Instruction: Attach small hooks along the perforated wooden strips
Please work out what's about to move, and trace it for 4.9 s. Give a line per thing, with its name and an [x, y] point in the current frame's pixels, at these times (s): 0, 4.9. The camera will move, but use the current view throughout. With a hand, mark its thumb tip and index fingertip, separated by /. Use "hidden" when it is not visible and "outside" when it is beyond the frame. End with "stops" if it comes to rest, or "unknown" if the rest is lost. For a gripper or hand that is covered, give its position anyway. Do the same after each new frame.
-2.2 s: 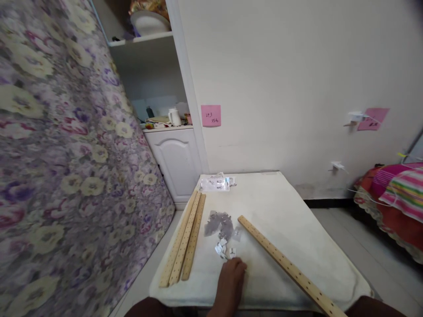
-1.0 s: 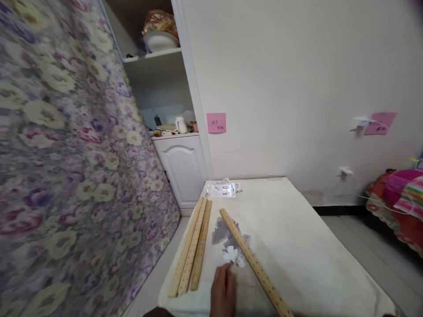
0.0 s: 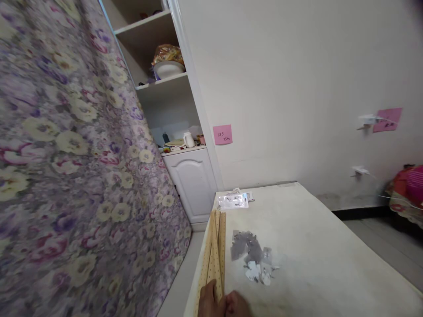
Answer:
left hand: [218, 296]/[215, 281] [194, 304]/[190, 291]

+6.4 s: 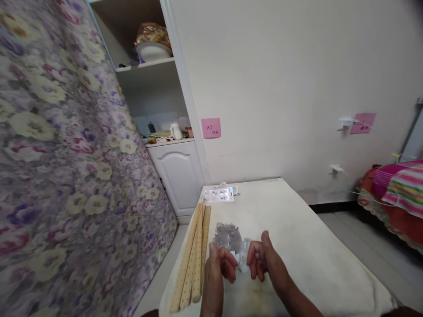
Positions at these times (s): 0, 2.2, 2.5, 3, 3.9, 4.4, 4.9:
perforated wooden strip: [198, 252] [209, 251] [218, 259] [230, 262] [274, 286] [269, 275] [265, 274]
left hand: [211, 247]/[237, 267] [219, 278]/[219, 286] [231, 282]/[234, 285] unknown
right hand: [264, 231]/[250, 263] [226, 286]/[223, 280] [232, 276]/[225, 278] [268, 299]/[257, 290] [327, 298]/[314, 287] [313, 282]/[302, 269] [311, 280]/[300, 267]

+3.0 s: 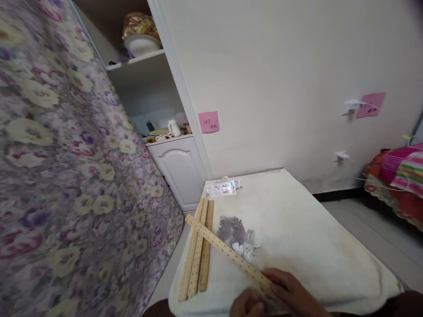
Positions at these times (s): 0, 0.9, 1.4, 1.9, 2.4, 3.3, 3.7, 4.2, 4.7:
perforated wooden strip: [231, 254] [276, 275] [271, 264] [267, 262] [277, 265] stops
small metal hook with white pad: hidden hidden hidden hidden hidden hidden hidden [242, 250] [252, 252]
small metal hook with white pad: hidden hidden hidden hidden [245, 255] [250, 249] [260, 238] stops
right hand: [271, 289]/[260, 280] [331, 285]/[317, 274] [316, 270]/[305, 258] [315, 268]/[303, 256] [251, 259]/[244, 255] [253, 247]/[251, 251] [263, 242]/[259, 243] [243, 252]/[241, 248] [259, 249]/[256, 249]

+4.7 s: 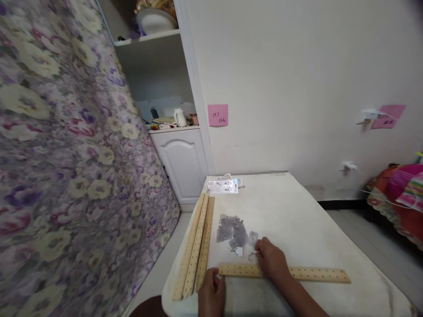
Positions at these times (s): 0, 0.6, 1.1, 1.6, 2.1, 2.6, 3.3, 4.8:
small metal hook with white pad: [238, 251] [240, 251] [238, 256] [236, 273] [235, 281] [227, 270] stops
small metal hook with white pad: [254, 254] [274, 247] stops
right hand: [262, 252]/[258, 252] [244, 251]/[246, 253] [241, 255]/[244, 262] [238, 272]/[242, 274] [239, 278]/[239, 276] [232, 262]/[227, 265] [229, 262]/[225, 264] [229, 267]/[225, 265]

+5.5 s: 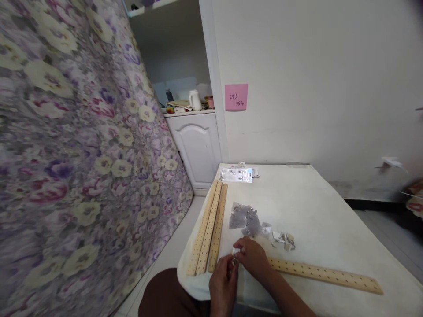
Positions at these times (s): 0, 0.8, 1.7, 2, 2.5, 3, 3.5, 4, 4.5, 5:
left hand: [236, 264]/[235, 258] [236, 264]/[234, 257] [236, 265]/[234, 253] [235, 265]/[235, 254] [235, 264]/[235, 253] [233, 266]/[230, 253] [234, 267]/[226, 251] [235, 267]/[226, 252] [247, 286]/[248, 284] [273, 278]/[274, 278]
right hand: [240, 254]/[236, 249] [240, 252]/[236, 247] [250, 258]/[239, 252] [248, 266]/[235, 257] [251, 270]/[235, 256] [255, 266]/[246, 253] [258, 264]/[250, 257] [264, 260]/[258, 251] [293, 245]/[292, 246] [290, 251]/[290, 252]

